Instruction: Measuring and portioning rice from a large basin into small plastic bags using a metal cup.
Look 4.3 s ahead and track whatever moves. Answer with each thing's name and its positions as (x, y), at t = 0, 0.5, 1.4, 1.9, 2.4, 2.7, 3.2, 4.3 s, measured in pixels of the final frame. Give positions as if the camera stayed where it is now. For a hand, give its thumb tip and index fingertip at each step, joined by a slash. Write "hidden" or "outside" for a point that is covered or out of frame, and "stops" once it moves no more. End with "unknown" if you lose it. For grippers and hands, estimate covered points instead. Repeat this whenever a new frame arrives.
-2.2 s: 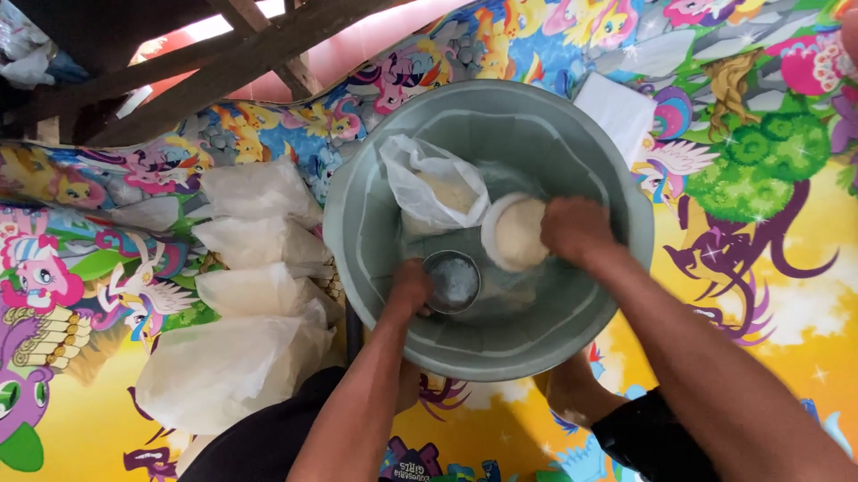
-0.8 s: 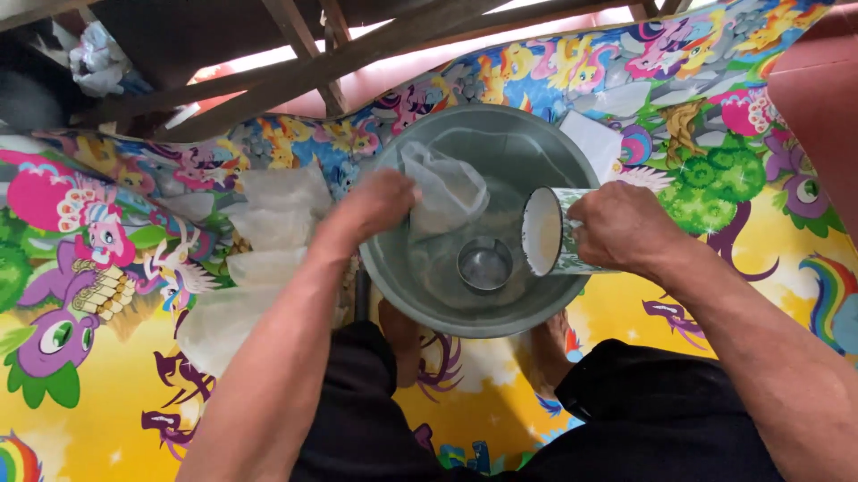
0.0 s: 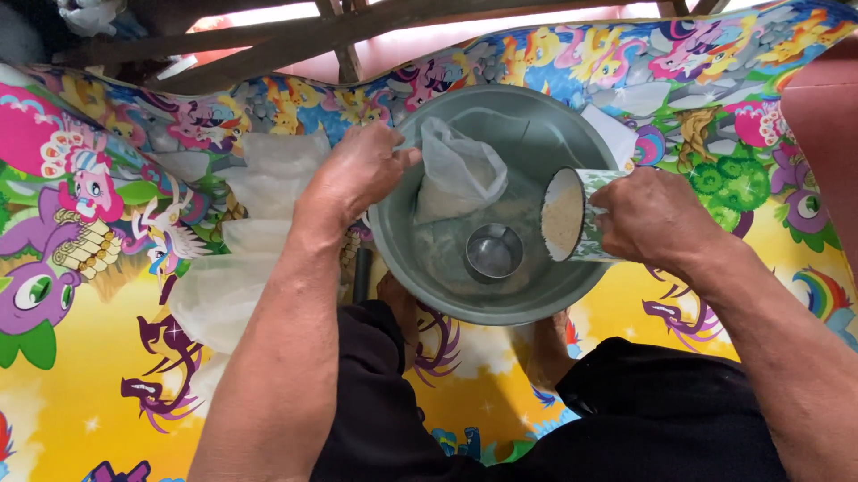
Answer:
green and white marbled enamel mug: (576, 214) (576, 210) (581, 200) (590, 181) (589, 181) (590, 179) (589, 177) (596, 168)
left hand: (410, 160)/(398, 164) (391, 170)/(370, 176) (398, 203)/(384, 218) (387, 196)/(364, 210) (389, 198)/(371, 213) (389, 196)/(368, 213) (384, 195)/(367, 208) (377, 195)/(360, 209)
right hand: (615, 222)/(613, 218) (611, 219)/(611, 213) (613, 220)/(610, 214) (621, 206)/(618, 202) (619, 210)/(617, 207) (614, 214)/(617, 210) (613, 211)/(616, 204) (612, 213)/(618, 200)

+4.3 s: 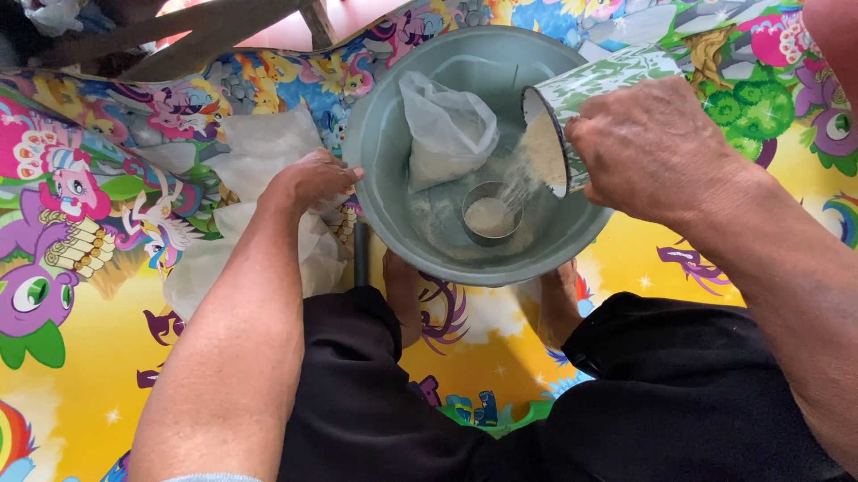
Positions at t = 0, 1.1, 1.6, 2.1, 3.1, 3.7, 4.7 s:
green and white marbled enamel mug: (579, 114) (590, 103) (585, 99) (592, 92) (583, 89) stops
right hand: (602, 164)/(607, 149) (603, 157)/(609, 149) (592, 158)/(595, 154) (591, 148)/(596, 148) (585, 150)/(586, 152) (568, 153)/(577, 156) (571, 152)/(578, 156)

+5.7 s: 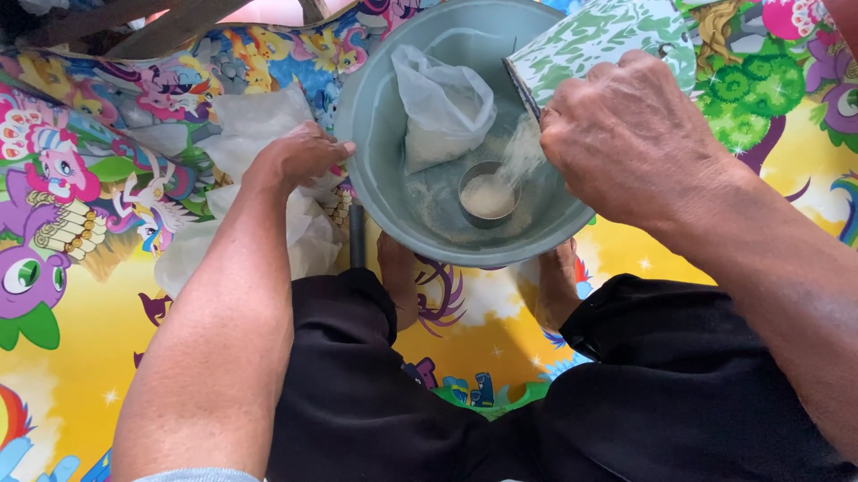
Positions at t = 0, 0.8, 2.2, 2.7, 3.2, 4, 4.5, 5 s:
green and white marbled enamel mug: (593, 60) (588, 58) (575, 54) (588, 57) (579, 61) (577, 63) (593, 64) (593, 69)
left hand: (350, 148)/(336, 161) (348, 146)/(335, 160) (346, 136)/(329, 146) (341, 132)/(329, 144) (340, 131)/(330, 139) (347, 129)/(332, 137) stops
right hand: (570, 125)/(579, 132) (561, 124)/(570, 132) (554, 121)/(561, 123) (562, 125)/(571, 130) (557, 133)/(558, 131) (553, 131)/(561, 138) (562, 129)/(572, 142) (548, 142)/(566, 158)

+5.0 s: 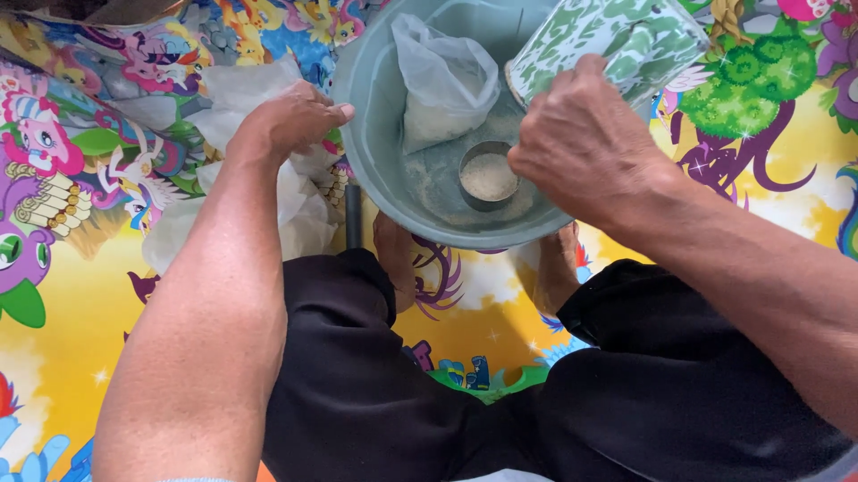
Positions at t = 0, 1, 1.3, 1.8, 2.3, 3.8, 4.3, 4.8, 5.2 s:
green and white marbled enamel mug: (606, 50) (590, 62) (595, 63) (690, 3) (679, 149) stops
small translucent plastic bag of rice: (442, 83) (442, 83) (442, 83) (442, 83) (442, 83) (434, 114) (465, 123) (485, 115) (479, 108)
left hand: (346, 113)/(333, 118) (346, 111)/(328, 133) (349, 108)/(335, 120) (361, 103)/(354, 112) (382, 95)/(379, 99) (410, 149)/(409, 161) (435, 160)/(432, 168) (450, 166)/(441, 170) (454, 156)/(449, 158)
right hand: (555, 126)/(574, 144) (629, 29)/(639, 22) (635, 31)/(645, 36) (747, 3)/(734, 20) (704, 169)/(698, 181) (477, 109)/(481, 124) (515, 127)/(519, 107) (517, 69)/(524, 65) (480, 148)/(475, 121)

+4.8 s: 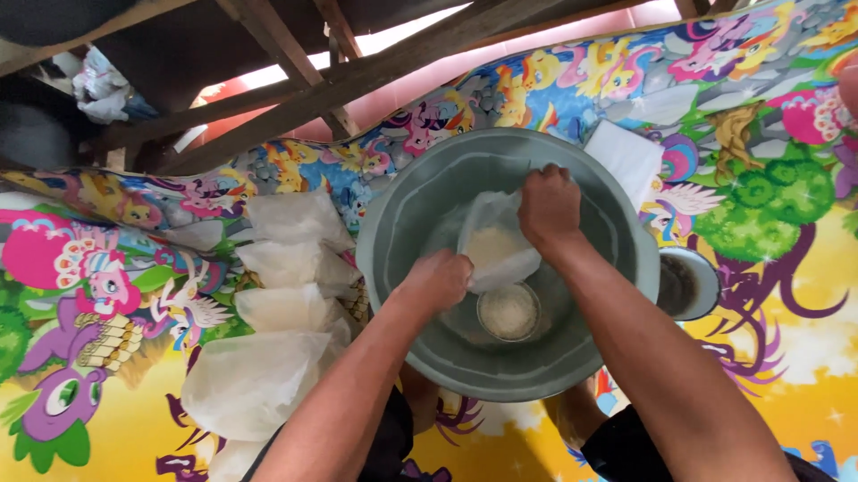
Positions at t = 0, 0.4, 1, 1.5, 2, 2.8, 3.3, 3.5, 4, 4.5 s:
stainless steel cup: (508, 311) (508, 311) (505, 308) (560, 321) (638, 254) (607, 224) (614, 198) (613, 194) (603, 198) (575, 199)
small translucent plastic bag of rice: (499, 242) (494, 231) (505, 242) (521, 236) (525, 258) (528, 283) (528, 283) (517, 255) (513, 255) (501, 256)
left hand: (468, 280)/(459, 282) (472, 270)/(467, 270) (456, 278)/(457, 269) (521, 263)/(523, 230) (523, 233)/(523, 241) (566, 157)/(566, 177) (529, 152)/(537, 188) (495, 238)/(463, 236) (471, 241)/(469, 250) (468, 282)/(460, 261)
right hand: (530, 192)/(535, 188) (497, 262)/(492, 235) (531, 299)/(536, 306) (589, 306)/(591, 302) (679, 273)/(670, 277) (647, 161)/(610, 162) (629, 163)/(655, 162) (622, 164)/(673, 151) (574, 185)/(636, 148) (533, 198)/(590, 157)

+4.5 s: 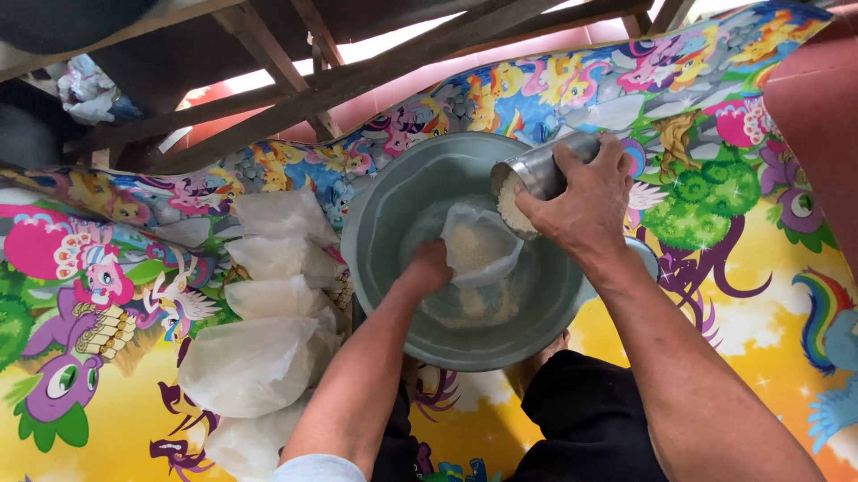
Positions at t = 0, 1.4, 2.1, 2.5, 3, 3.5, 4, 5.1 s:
stainless steel cup: (543, 177) (539, 157) (528, 146) (535, 147) (532, 146) (526, 147) (525, 146) (516, 144)
left hand: (450, 271)/(442, 253) (424, 227)/(415, 225) (353, 246)/(352, 259) (352, 244)/(348, 243) (407, 272)/(400, 271) (471, 303)/(476, 296) (458, 309)/(464, 308) (456, 313)/(460, 307)
right hand: (509, 181)/(556, 147) (501, 180)/(547, 136) (494, 167)/(538, 127) (504, 164)/(544, 126) (507, 173)/(539, 127) (501, 180)/(529, 131) (503, 181)/(528, 129) (497, 183)/(518, 127)

